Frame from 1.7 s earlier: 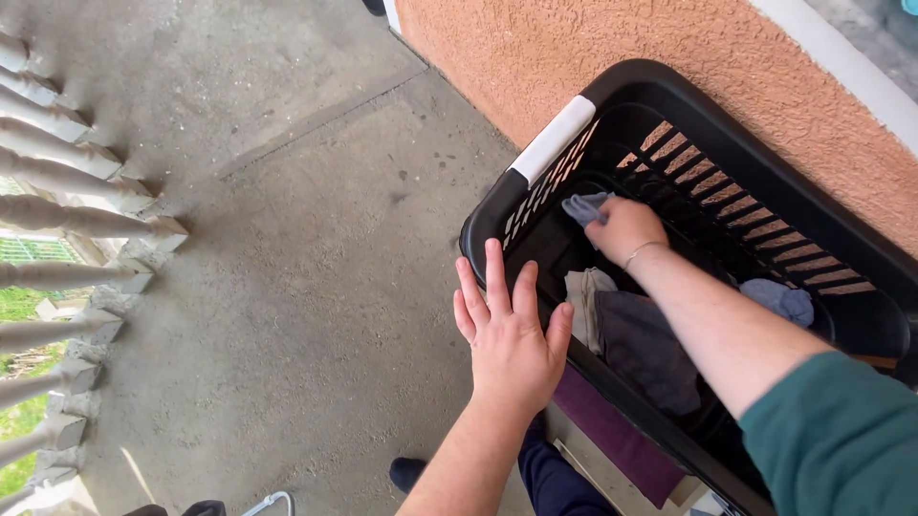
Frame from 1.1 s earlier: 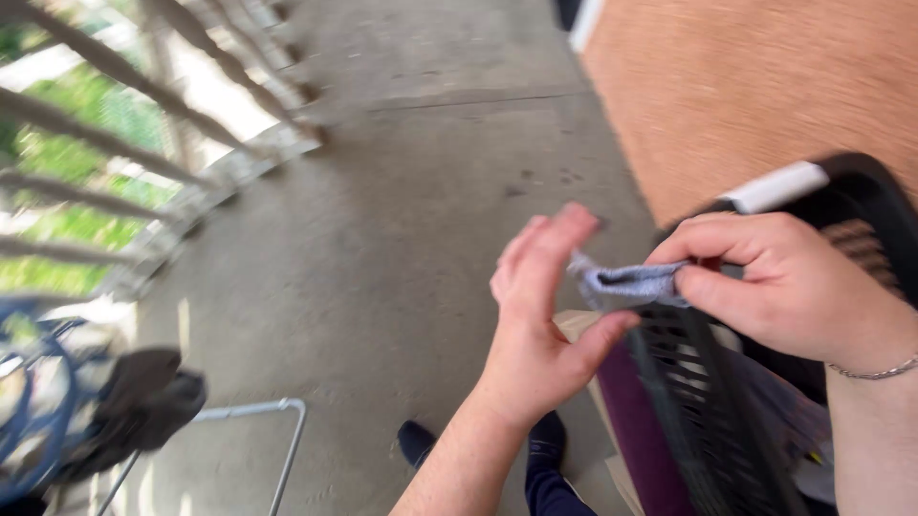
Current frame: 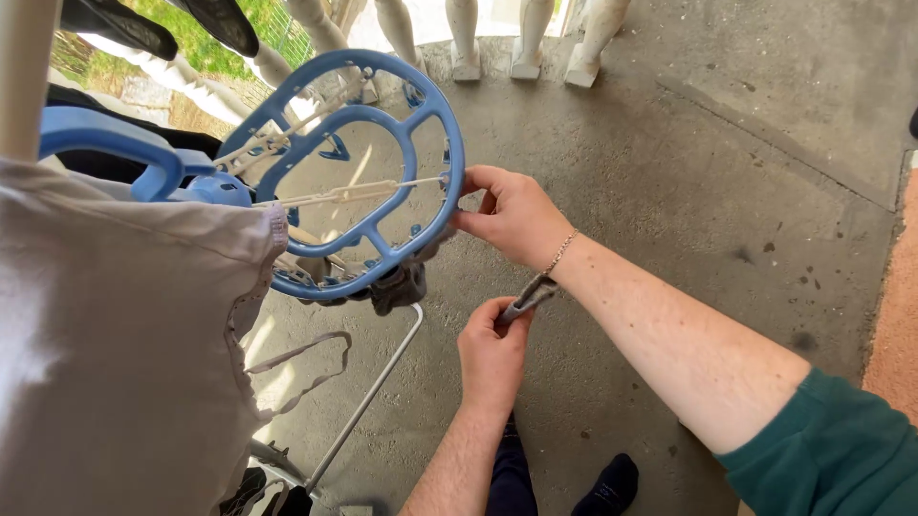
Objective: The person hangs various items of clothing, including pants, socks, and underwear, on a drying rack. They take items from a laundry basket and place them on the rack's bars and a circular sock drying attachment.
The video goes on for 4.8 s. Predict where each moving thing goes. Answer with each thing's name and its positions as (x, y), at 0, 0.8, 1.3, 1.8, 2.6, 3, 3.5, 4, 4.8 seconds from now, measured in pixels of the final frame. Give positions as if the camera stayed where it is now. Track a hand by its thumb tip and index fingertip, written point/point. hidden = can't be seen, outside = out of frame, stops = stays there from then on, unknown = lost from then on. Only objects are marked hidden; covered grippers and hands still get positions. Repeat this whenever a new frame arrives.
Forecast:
grey-blue small sock: (528, 301) (517, 289) (483, 294) (463, 252) stops
light grey small sock: hidden hidden hidden outside outside outside outside (871, 410) (501, 320)
blue oval peg hanger: (341, 175) (406, 203) (344, 192) (344, 192) (344, 192) (344, 192) (344, 192) (344, 192) (358, 202)
left hand: (528, 311)/(521, 304) (527, 293)/(501, 283) (532, 326)/(463, 298) (879, 497)/(863, 443) outside outside outside (850, 424)/(806, 344) (493, 317)/(501, 310)
right hand: (448, 218)/(451, 196) (516, 281)/(510, 272) (583, 274)/(567, 249) outside outside outside outside (839, 371)/(831, 371) (459, 217)/(461, 195)

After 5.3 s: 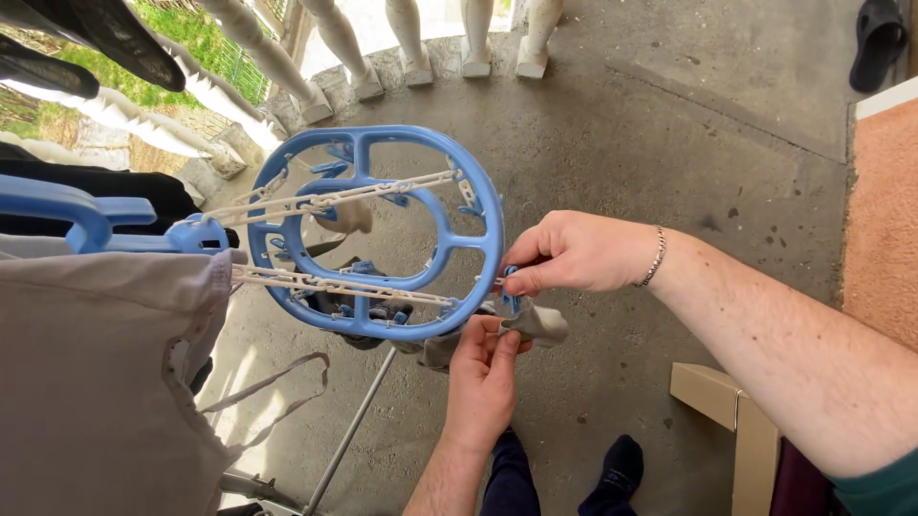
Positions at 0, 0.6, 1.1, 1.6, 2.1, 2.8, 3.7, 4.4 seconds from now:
light grey small sock: (538, 324) (522, 317) (507, 304) (450, 293) stops
blue oval peg hanger: (373, 234) (372, 236) (336, 230) stops
left hand: (512, 332)/(509, 331) (512, 320)/(524, 316) (508, 321)/(478, 298) (644, 376)/(609, 335) outside outside outside outside
right hand: (508, 292)/(488, 294) (492, 313)/(499, 313) (536, 305)/(514, 277) outside outside outside outside outside

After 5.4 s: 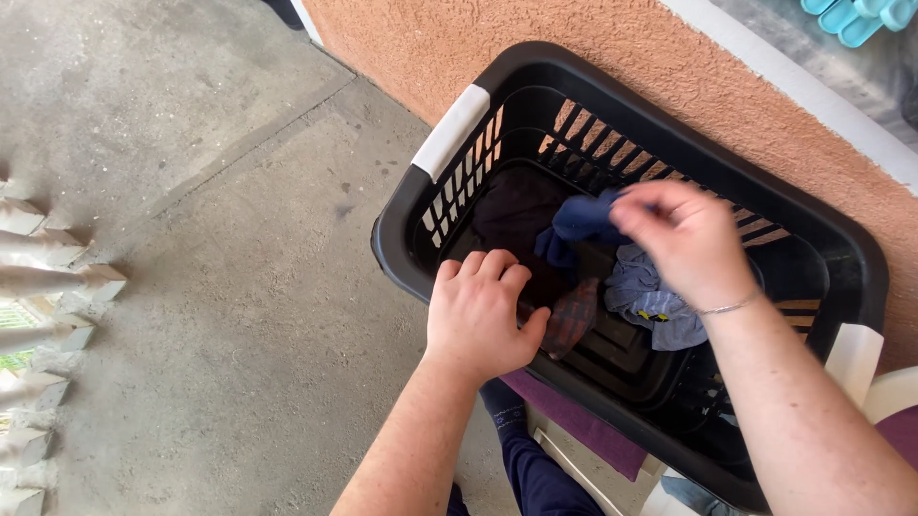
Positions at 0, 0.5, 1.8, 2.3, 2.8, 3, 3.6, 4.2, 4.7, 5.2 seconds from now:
navy blue sock: (585, 219) (341, 352) outside outside outside outside outside stops
navy blue sock: (552, 251) (552, 251) hidden hidden hidden hidden hidden hidden (538, 253) (507, 209)
left hand: (542, 314)/(524, 281) (284, 279)/(355, 267) outside outside outside outside outside (224, 484)/(230, 461) (495, 356)/(488, 328) (442, 352)/(409, 294)
right hand: (618, 210)/(621, 203) (419, 486)/(411, 457) outside outside outside outside outside (253, 331)/(223, 285) (546, 257)/(586, 247) (577, 167)/(569, 154)

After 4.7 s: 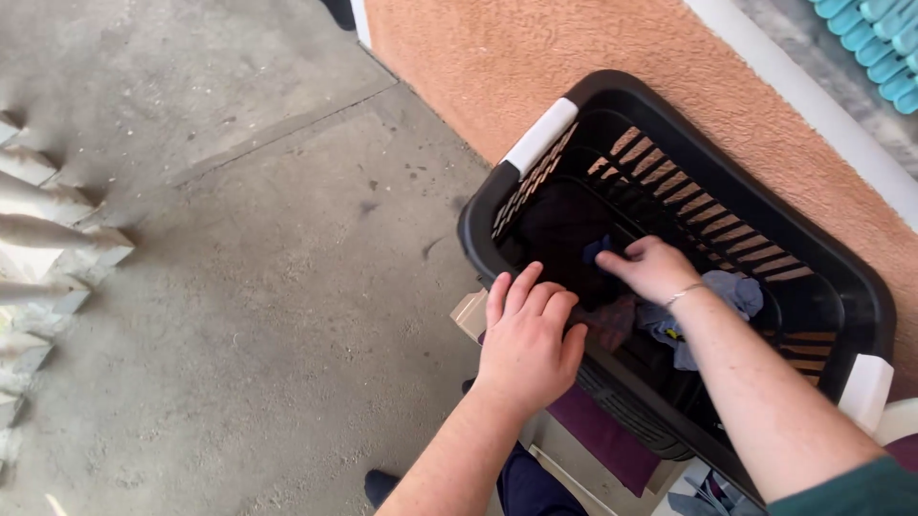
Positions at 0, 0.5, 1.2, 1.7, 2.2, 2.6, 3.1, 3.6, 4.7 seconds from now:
navy blue sock: (597, 251) (655, 183) (154, 430) outside (153, 505) (162, 507) (158, 514) (168, 506) hidden
left hand: (581, 328)/(573, 303) (558, 308)/(535, 251) outside outside outside outside outside outside (523, 339)/(520, 317)
right hand: (598, 258)/(629, 254) (691, 159)/(685, 148) (23, 479)/(28, 482) outside outside outside outside outside (697, 233)/(699, 221)

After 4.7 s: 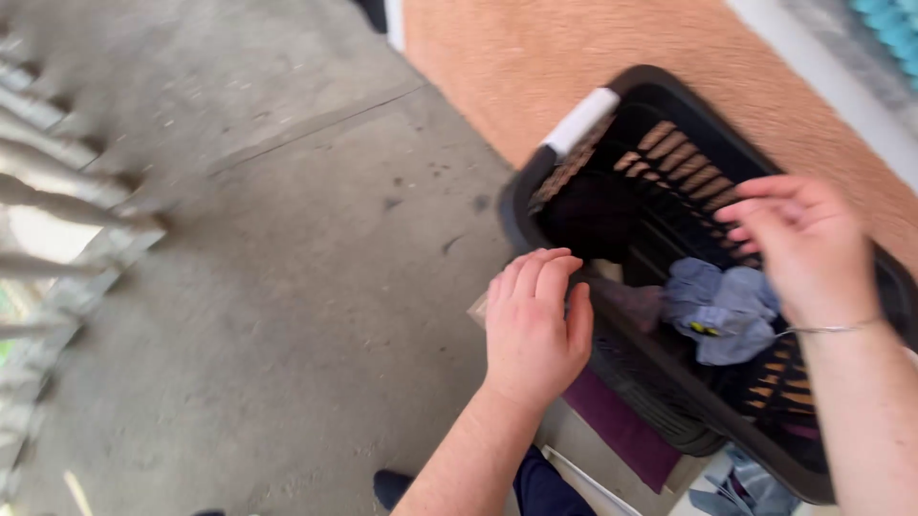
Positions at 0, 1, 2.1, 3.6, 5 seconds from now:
black ribbed sock: (591, 218) (630, 182) outside outside outside
left hand: (582, 288)/(578, 268) (498, 222)/(500, 211) (110, 505)/(126, 497) outside outside
right hand: (742, 204)/(745, 192) (667, 178)/(655, 113) outside outside outside

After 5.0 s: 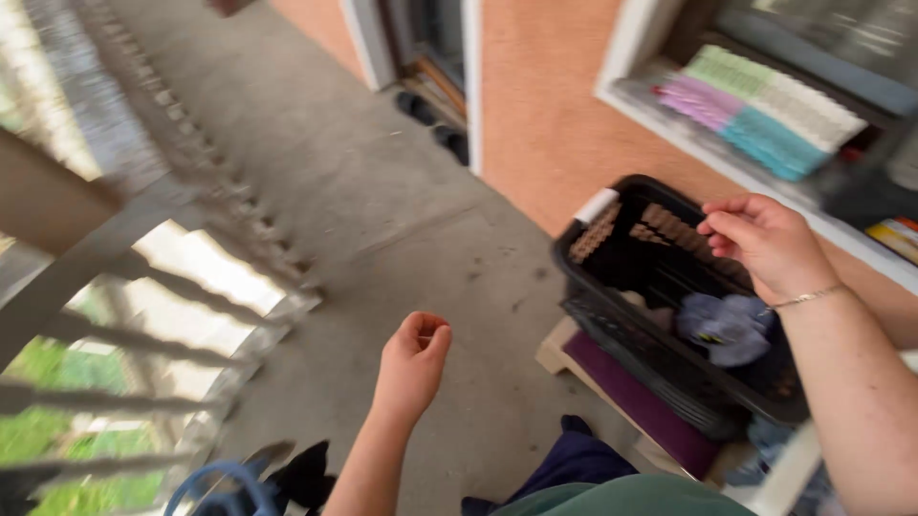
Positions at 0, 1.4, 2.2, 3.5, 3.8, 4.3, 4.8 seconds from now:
grey striped sock with yellow and black logo: (721, 330) (727, 289) (453, 276) (277, 447) (292, 459) (330, 456) (310, 460)
blue oval peg hanger: (219, 494) (219, 494) (219, 494) outside outside outside outside
left hand: (444, 330)/(449, 335) (674, 294)/(660, 290) (368, 249)/(381, 257) (288, 449)/(285, 453) (304, 462)/(299, 469) (336, 460)/(330, 465) (316, 464)/(312, 469)
right hand: (710, 216)/(708, 211) (741, 277)/(739, 278) (490, 260)/(486, 267) (266, 467)/(249, 460) (276, 475)/(268, 470) (300, 472)/(286, 472) (299, 465)/(285, 469)

